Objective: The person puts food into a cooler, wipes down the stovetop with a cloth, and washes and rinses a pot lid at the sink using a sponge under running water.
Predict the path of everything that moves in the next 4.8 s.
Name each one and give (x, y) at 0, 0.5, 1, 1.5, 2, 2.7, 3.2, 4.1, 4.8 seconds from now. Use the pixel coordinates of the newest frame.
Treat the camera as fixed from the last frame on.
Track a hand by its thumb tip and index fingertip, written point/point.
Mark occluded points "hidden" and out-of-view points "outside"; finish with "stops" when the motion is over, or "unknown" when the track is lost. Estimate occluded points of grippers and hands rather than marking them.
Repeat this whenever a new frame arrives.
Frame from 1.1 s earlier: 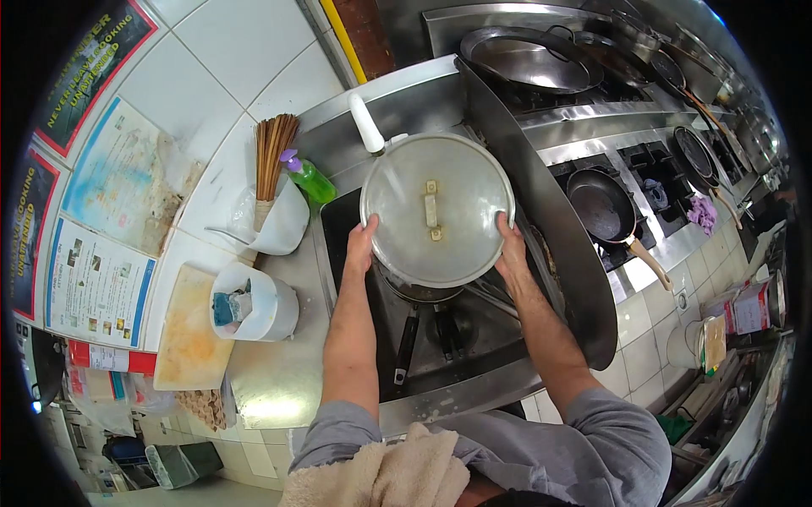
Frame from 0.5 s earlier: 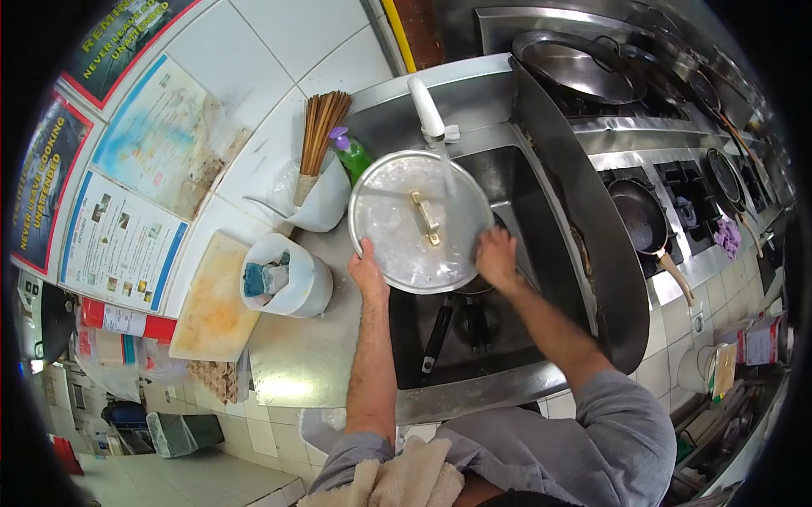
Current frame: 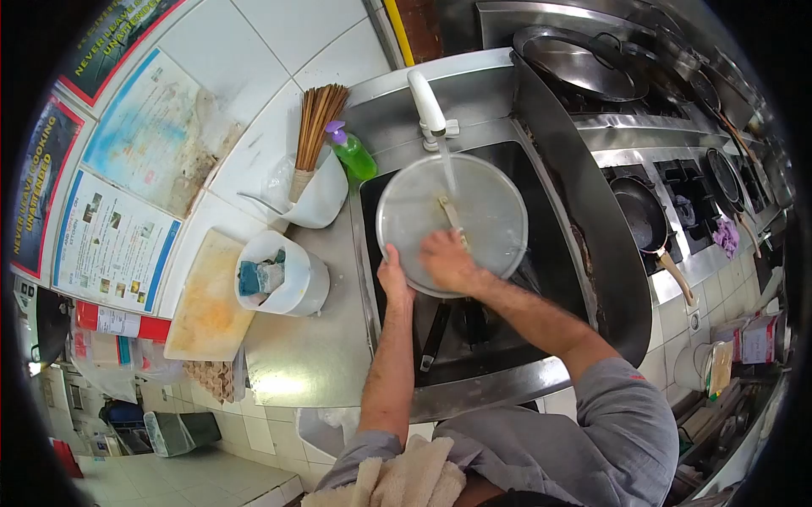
round metal pot lid with brass handle: (452, 224) (455, 217) (480, 188) (462, 249) (471, 209) (493, 205) (436, 219) (369, 268) (436, 308)
white tap handle: (450, 127) (450, 127) (450, 127) (450, 127) (450, 127) (450, 127) (450, 127) (450, 126) (502, 156)
left hand: (389, 244)/(399, 242) (396, 223)/(401, 224) (458, 252)/(442, 225) (458, 198)/(450, 173) (454, 156)/(440, 149) (467, 219)/(443, 208) (396, 210)/(386, 204) (339, 324)/(322, 335) (403, 369)/(386, 359)
right hand: (430, 266)/(426, 256) (459, 210)/(455, 209) (478, 179)/(472, 187) (454, 244)/(460, 252) (456, 205)/(464, 225) (533, 174)/(532, 184) (496, 247)/(489, 246) (450, 120)/(453, 118) (536, 285)/(532, 275)

